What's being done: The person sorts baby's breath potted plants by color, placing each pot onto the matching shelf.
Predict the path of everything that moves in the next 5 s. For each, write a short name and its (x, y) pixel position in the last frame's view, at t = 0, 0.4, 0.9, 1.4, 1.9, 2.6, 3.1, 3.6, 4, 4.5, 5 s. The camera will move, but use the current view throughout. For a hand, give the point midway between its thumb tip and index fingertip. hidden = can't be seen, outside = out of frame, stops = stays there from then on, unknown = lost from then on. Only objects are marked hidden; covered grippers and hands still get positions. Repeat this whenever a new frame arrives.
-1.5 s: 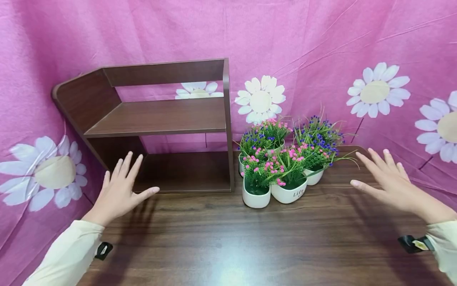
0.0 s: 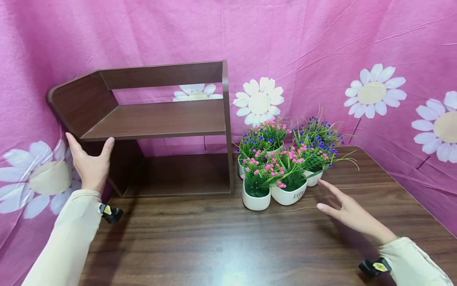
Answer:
pink baby's breath in white pot: (288, 180) (288, 180) (288, 180) (289, 181) (289, 181) (291, 183) (292, 184) (302, 182) (310, 172) (313, 152) (276, 134)
right hand: (326, 193) (315, 193) (309, 188) (312, 196) (309, 192) (308, 194) (306, 194) (317, 193) (323, 185) (325, 169) (287, 154)

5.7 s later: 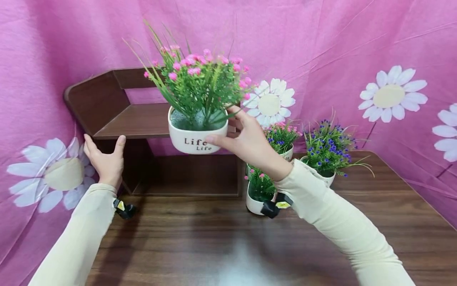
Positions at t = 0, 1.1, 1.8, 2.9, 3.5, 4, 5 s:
pink baby's breath in white pot: (199, 106) (183, 91) (184, 90) (183, 90) (162, 89) stops
right hand: (215, 124) (199, 97) (202, 103) (199, 105) (181, 120) (177, 124) (205, 134)

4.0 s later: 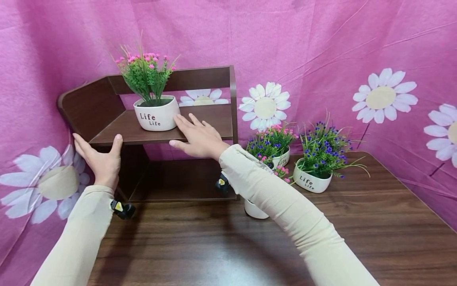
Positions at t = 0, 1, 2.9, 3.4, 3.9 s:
pink baby's breath in white pot: (255, 206) (255, 206) (255, 206) (260, 192) (261, 195)
right hand: (174, 128) (202, 137) (272, 205) (263, 201) (265, 200)

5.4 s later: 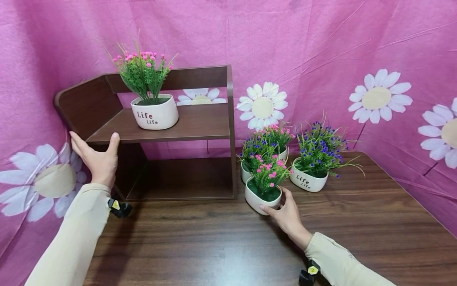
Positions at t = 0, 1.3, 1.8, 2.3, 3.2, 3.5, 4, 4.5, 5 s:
pink baby's breath in white pot: (265, 186) (229, 186) (202, 154) (195, 118) (190, 99) (190, 97) (191, 95) stops
right hand: (276, 198) (244, 200) (218, 171) (209, 136) (200, 113) (202, 109) (209, 104) (213, 100) (212, 99)

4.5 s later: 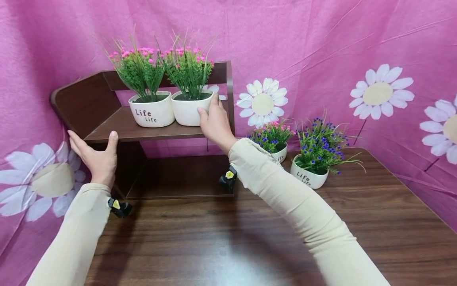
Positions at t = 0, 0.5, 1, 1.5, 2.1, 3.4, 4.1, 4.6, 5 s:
pink baby's breath in white pot: (148, 89) (148, 89) (133, 90) (123, 90) (116, 91) stops
pink baby's breath in white pot: (191, 90) (190, 90) (175, 90) (165, 91) (158, 90) stops
right hand: (212, 97) (211, 97) (197, 108) (189, 111) (184, 115) (197, 158) (246, 193) (278, 180) (276, 168)

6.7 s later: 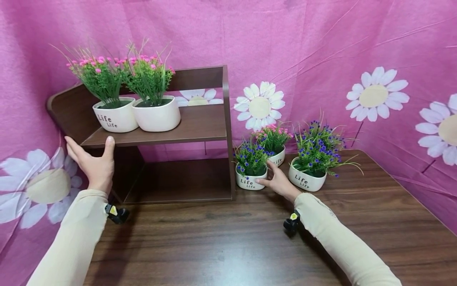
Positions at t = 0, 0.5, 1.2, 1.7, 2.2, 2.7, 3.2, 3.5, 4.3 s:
purple baby's breath in white pot: (251, 166) (251, 167) (254, 173) (253, 185) (233, 198) (200, 199) (186, 182) (186, 176) (185, 171)
right hand: (267, 170) (266, 171) (271, 178) (268, 193) (249, 204) (217, 204) (200, 188) (198, 181) (200, 176)

